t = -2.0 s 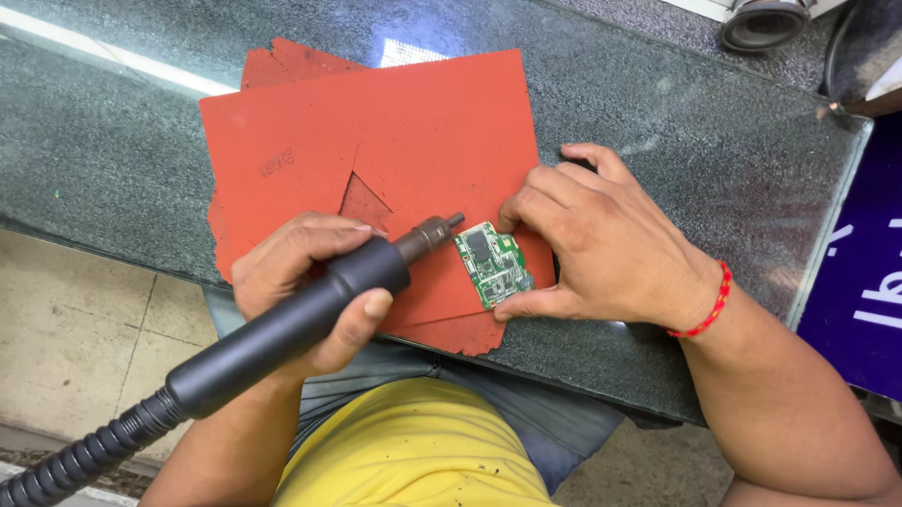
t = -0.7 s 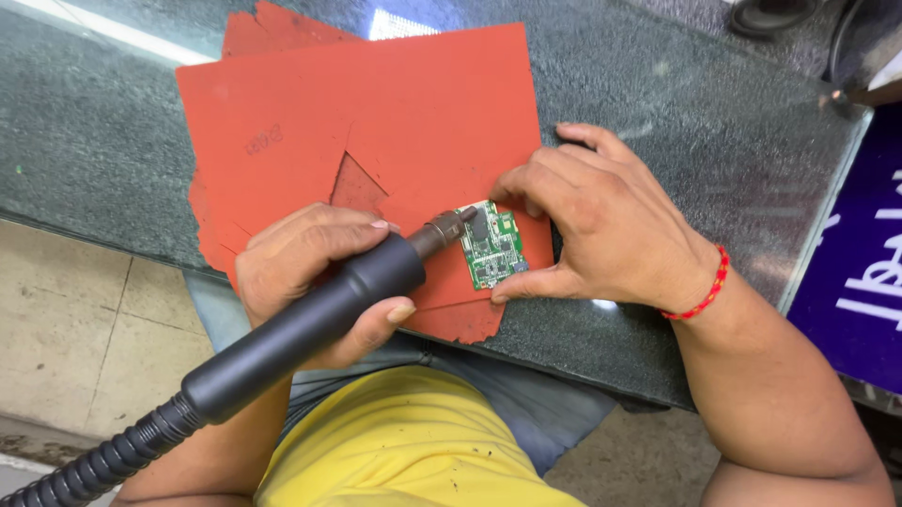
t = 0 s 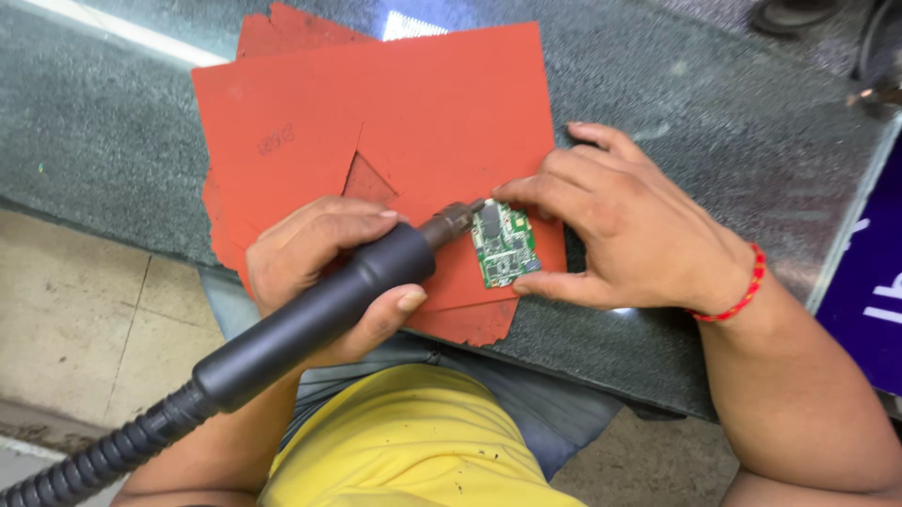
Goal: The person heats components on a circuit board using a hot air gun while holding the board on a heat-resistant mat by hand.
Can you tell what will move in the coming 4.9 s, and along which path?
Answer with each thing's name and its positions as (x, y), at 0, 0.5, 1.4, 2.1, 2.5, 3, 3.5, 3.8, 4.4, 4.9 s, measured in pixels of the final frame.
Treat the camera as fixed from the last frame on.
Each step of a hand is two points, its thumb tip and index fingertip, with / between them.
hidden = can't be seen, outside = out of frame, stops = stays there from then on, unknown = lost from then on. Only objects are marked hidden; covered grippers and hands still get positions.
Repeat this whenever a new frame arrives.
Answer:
black hot air gun: (321, 313) (321, 333) (318, 317) (323, 335) (325, 342) (321, 345) (315, 331) (318, 346) (321, 351) (320, 342)
left hand: (418, 290)/(384, 226) (424, 336)/(402, 262) (423, 313)/(393, 241) (423, 312)/(394, 239) (426, 339)/(404, 264) (428, 341)/(402, 265) (413, 298)/(386, 234) (416, 329)/(394, 258) (423, 343)/(401, 270) (422, 318)/(392, 247)

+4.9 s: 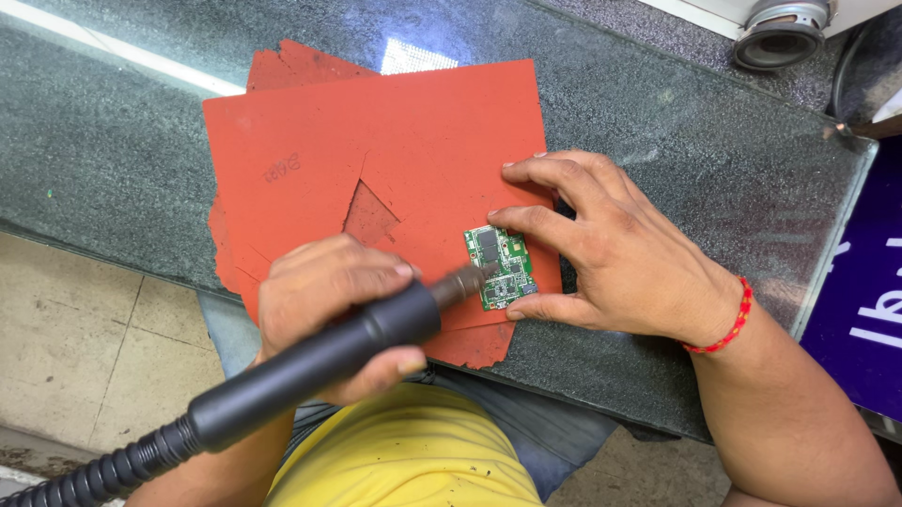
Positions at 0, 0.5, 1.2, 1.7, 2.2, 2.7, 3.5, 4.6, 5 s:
black hot air gun: (320, 363) (312, 353) (315, 357) (316, 370) (318, 348) (309, 347) (313, 360) (311, 346) (308, 351)
left hand: (421, 339)/(392, 267) (413, 322)/(385, 254) (420, 358)/(395, 283) (421, 358)/(399, 277) (417, 322)/(386, 255) (415, 334)/(387, 264) (416, 338)/(391, 268) (417, 330)/(389, 266) (407, 310)/(378, 250)
right hand: (519, 317)/(504, 218) (516, 316)/(504, 220) (515, 317)/(503, 220) (524, 327)/(496, 235) (510, 319)/(508, 215) (502, 308)/(518, 208) (505, 304)/(516, 211) (520, 315)/(504, 221) (518, 313)/(506, 219)

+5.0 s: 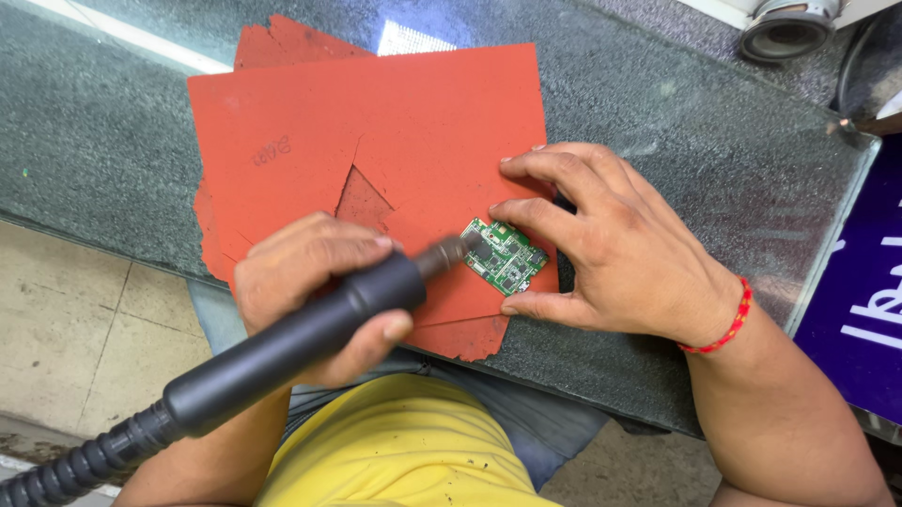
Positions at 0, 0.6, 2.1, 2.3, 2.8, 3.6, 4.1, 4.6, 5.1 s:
black hot air gun: (302, 342) (310, 361) (275, 297) (290, 137) (304, 60) (330, 160) (310, 174) stops
small green circuit board: (503, 256) (506, 258) (517, 229) (524, 209) (556, 212) (553, 221) stops
left hand: (404, 301)/(374, 239) (413, 331)/(385, 260) (386, 291)/(388, 236) (431, 172)/(432, 121) (448, 82)/(473, 95) (454, 199)/(459, 162) (433, 236)/(461, 183) stops
right hand: (517, 305)/(506, 209) (524, 306)/(507, 215) (550, 264)/(511, 197) (549, 240)/(540, 173) (572, 238)/(556, 162) (546, 251)/(550, 180) (542, 252)/(545, 183) (543, 251)/(549, 184) (545, 253)/(552, 185)

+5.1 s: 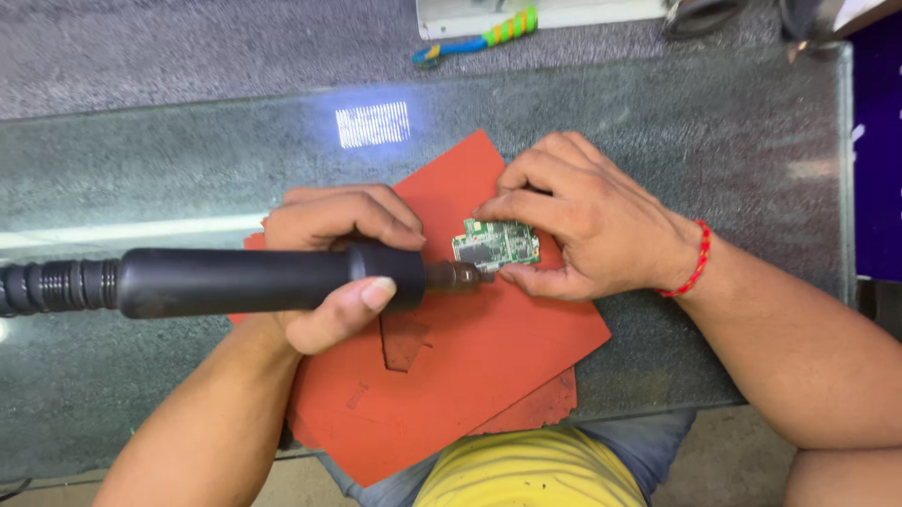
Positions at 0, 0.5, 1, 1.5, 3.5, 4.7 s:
black hot air gun: (279, 280) (275, 266) (292, 278) (293, 272) (306, 258) (323, 271)
small green circuit board: (496, 244) (495, 234) (493, 241) (496, 245) (490, 244) (512, 257)
left hand: (383, 289)/(399, 245) (381, 266)/(393, 227) (399, 271)/(402, 234) (394, 268)/(402, 232) (355, 266)/(353, 219) (428, 274)/(433, 243)
right hand: (513, 275)/(486, 219) (510, 272)/(484, 214) (515, 277)/(486, 217) (514, 276)/(489, 219) outside (516, 302)/(501, 221)

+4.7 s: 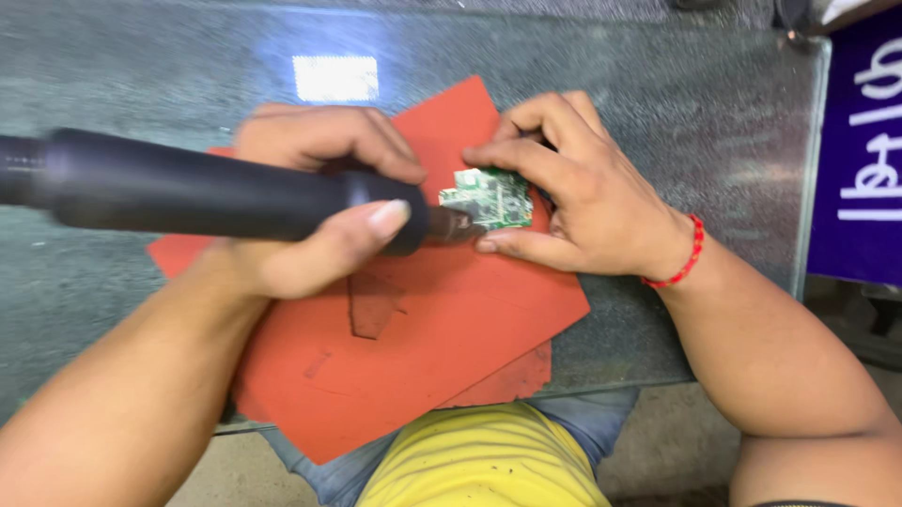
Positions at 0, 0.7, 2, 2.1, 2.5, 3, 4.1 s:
black hot air gun: (247, 196) (243, 193) (230, 217) (207, 209) (230, 236) (213, 207) (186, 225)
left hand: (389, 211)/(395, 174) (373, 205)/(377, 167) (369, 211)/(369, 165) (357, 224)/(362, 168) (375, 239)/(376, 184) (360, 213)/(365, 177) (345, 232)/(348, 183)
right hand: (482, 253)/(475, 157) (496, 235)/(465, 160) stops

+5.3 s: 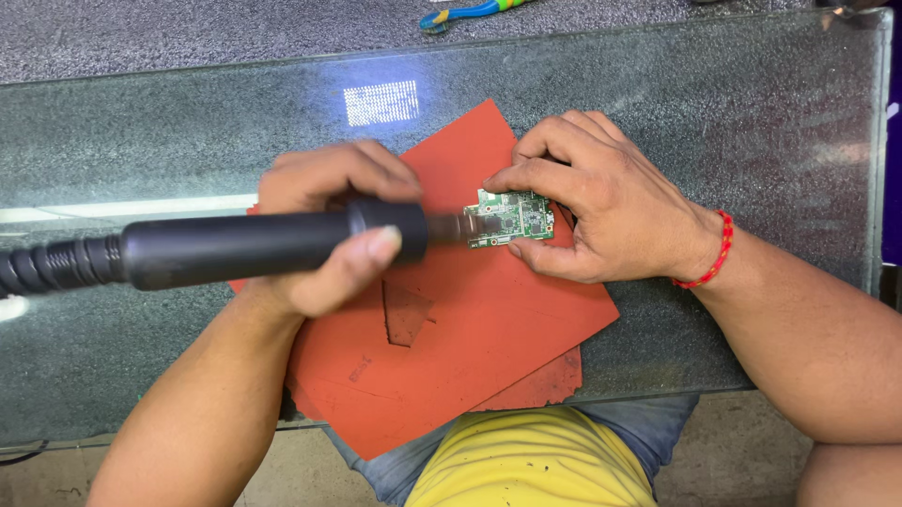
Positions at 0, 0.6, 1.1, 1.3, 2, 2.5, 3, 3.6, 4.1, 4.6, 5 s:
black hot air gun: (282, 244) (270, 233) (284, 230) (276, 225) (285, 221) (281, 233) (244, 228) (280, 274) (300, 284) (308, 286) (311, 237)
small green circuit board: (509, 218) (508, 214) (509, 215) (507, 207) (500, 203) (500, 211) (501, 218) (511, 230) (512, 232) (504, 240) (504, 234)
left hand: (390, 253)/(397, 211) (376, 245)/(390, 201) (387, 232)/(394, 193) (384, 236)/(395, 196) (381, 225)/(389, 193) (390, 240)/(389, 203) (373, 228)/(374, 198) (387, 273)/(387, 227) (397, 294)/(404, 234) (415, 294)/(414, 228) (401, 250)/(398, 201)
right hand: (524, 253)/(498, 190) (522, 250)/(497, 187) (522, 249)/(498, 185) (522, 245)/(498, 179) (513, 239)/(489, 175) (514, 245)/(490, 181) (512, 250)/(490, 189) (523, 259)/(502, 202) (527, 252)/(502, 205) (519, 263)/(493, 212) (515, 264)/(495, 207)

